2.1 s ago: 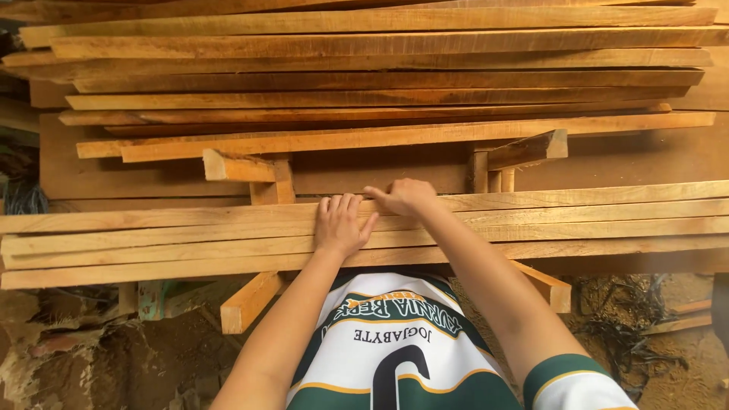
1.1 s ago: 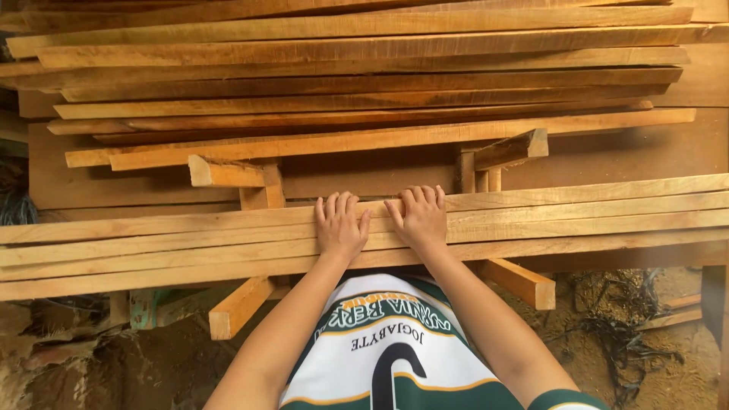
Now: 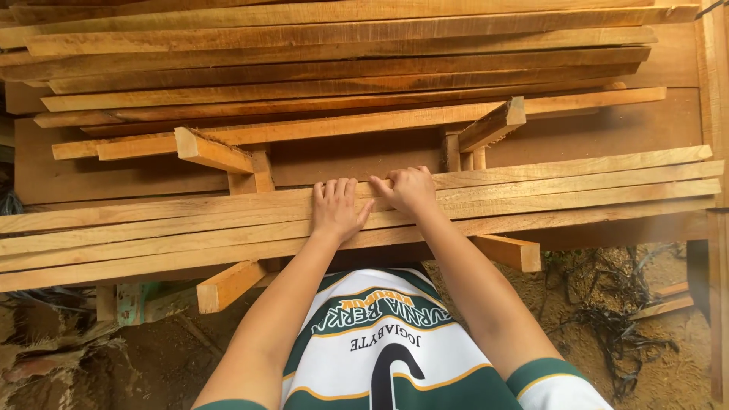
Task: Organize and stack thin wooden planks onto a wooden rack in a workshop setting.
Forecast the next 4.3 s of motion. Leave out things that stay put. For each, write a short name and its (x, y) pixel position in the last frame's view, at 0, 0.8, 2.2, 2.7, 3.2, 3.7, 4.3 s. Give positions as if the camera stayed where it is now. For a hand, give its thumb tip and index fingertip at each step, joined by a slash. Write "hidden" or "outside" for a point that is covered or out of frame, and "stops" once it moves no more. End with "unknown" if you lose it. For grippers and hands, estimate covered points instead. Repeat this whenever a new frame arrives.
bundle of thin pale wooden planks: (351, 219) (350, 215) (357, 212) (355, 200) (354, 205) (366, 205) (362, 193)
left hand: (370, 204)/(353, 181) (297, 249)/(308, 262) (301, 228)/(316, 238) (307, 220)/(318, 234) (358, 235)/(339, 209) (372, 225)/(342, 194) (459, 207)/(429, 165)
right hand: (374, 179)/(388, 184) (444, 234)/(433, 241) (449, 206)/(432, 224) (439, 196)/(429, 210) (397, 215)/(406, 198) (388, 218)/(397, 188) (586, 219)/(602, 196)

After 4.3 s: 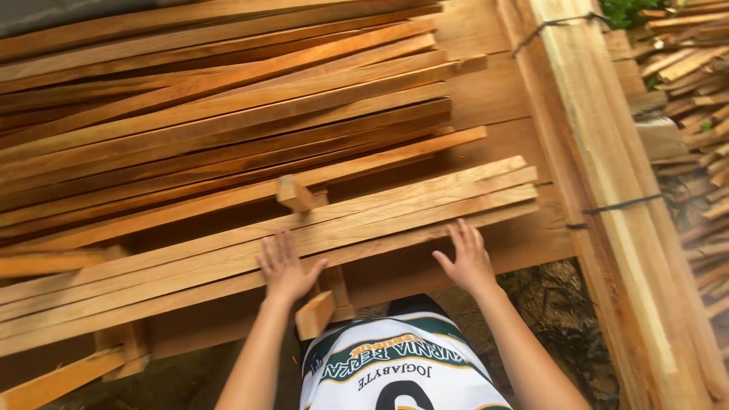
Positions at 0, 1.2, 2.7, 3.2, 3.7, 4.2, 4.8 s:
bundle of thin pale wooden planks: (211, 269) (237, 245) (227, 249) (222, 260) (239, 251) (232, 258) (243, 248)
left hand: (323, 262)/(285, 229) (393, 199)/(371, 183) (387, 200)/(371, 191) (382, 200)/(360, 194) (366, 206)/(345, 199) (361, 204)/(343, 202) (368, 203)/(347, 196)
right hand: (436, 254)/(450, 228) (482, 205)/(451, 204) (488, 165)/(515, 158) (464, 178)/(491, 168) (448, 190)/(465, 181) (487, 160)/(514, 163) (445, 174)/(462, 176)

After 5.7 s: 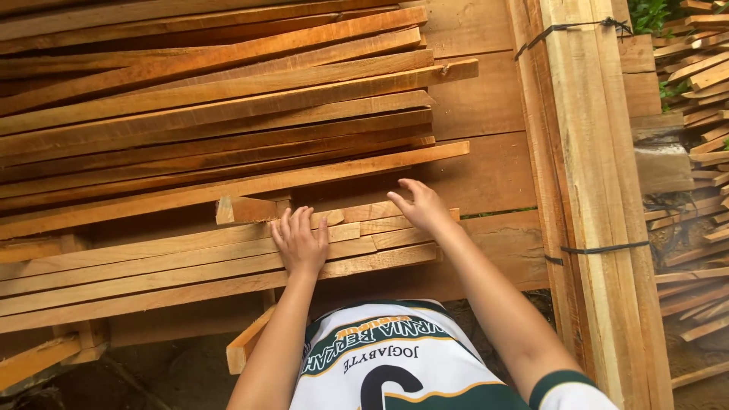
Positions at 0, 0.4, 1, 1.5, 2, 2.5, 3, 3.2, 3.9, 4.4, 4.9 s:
bundle of thin pale wooden planks: (171, 265) (164, 263) (175, 252) (179, 242) (179, 239) (174, 249) (179, 262) (177, 260) (177, 250) (172, 256) (182, 263)
left hand: (325, 219)/(312, 212) (325, 219)/(314, 211) (345, 197)/(331, 206) (364, 214)/(347, 222) (371, 215)/(354, 224) (384, 199)/(372, 199) (353, 206)/(343, 203) (348, 204)/(340, 204) (348, 197)/(342, 191) (351, 208)/(344, 209) (352, 211)/(343, 207)
right hand: (393, 195)/(401, 183) (375, 200)/(381, 206) (371, 199)/(382, 209) (369, 203)/(379, 216) (393, 217)/(387, 214) (424, 186)/(438, 176) (419, 208)/(430, 211) (412, 209)/(420, 211) (400, 199)/(399, 205) (442, 190)/(445, 188) (445, 209)/(444, 207)

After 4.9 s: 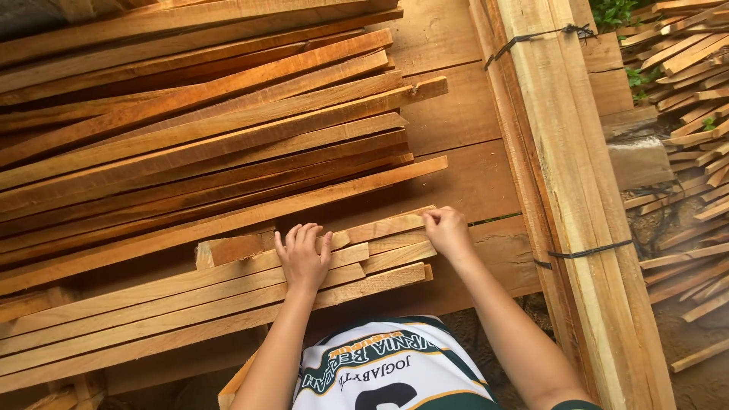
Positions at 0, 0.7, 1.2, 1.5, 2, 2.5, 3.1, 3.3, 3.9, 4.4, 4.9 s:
right hand: (426, 220)/(425, 217) (417, 208)/(429, 207) (453, 194)/(449, 200) (444, 194)/(432, 210) (449, 199)/(432, 211) (443, 194)/(431, 209) (429, 244)/(416, 244) (419, 250)/(420, 235) (426, 243)/(435, 222) (438, 237)/(437, 220) (436, 195)/(415, 202)

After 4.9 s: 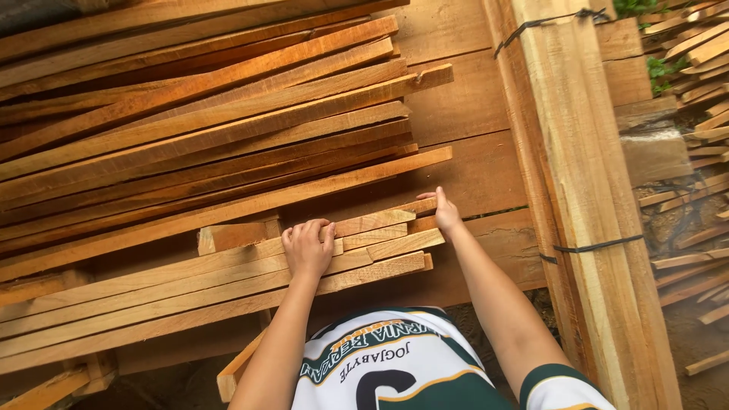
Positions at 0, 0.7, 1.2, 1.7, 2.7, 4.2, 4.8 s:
bundle of thin pale wooden planks: (166, 296) (165, 313) (168, 311) (167, 311) (172, 302) stops
left hand: (332, 225)/(327, 224) (330, 248)/(319, 231) (330, 246)/(315, 230) (330, 250)/(314, 233) (327, 244)/(316, 232) stops
right hand: (443, 188)/(423, 195) (401, 264)/(405, 265) (414, 260)/(419, 258) (476, 238)/(482, 233) (452, 248)/(459, 231) (443, 231)/(440, 229) (451, 219)/(448, 224)

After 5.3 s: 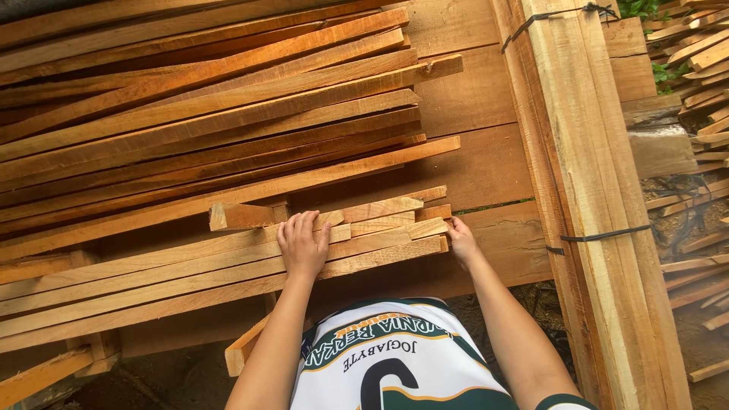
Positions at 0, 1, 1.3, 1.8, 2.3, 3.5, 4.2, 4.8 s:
right hand: (448, 223)/(446, 213) (449, 208)/(446, 210) (445, 205)/(445, 209) (449, 192)/(445, 200) (436, 192)/(433, 193) (440, 176)/(426, 187) (433, 185)/(427, 195) (410, 212)/(410, 193)

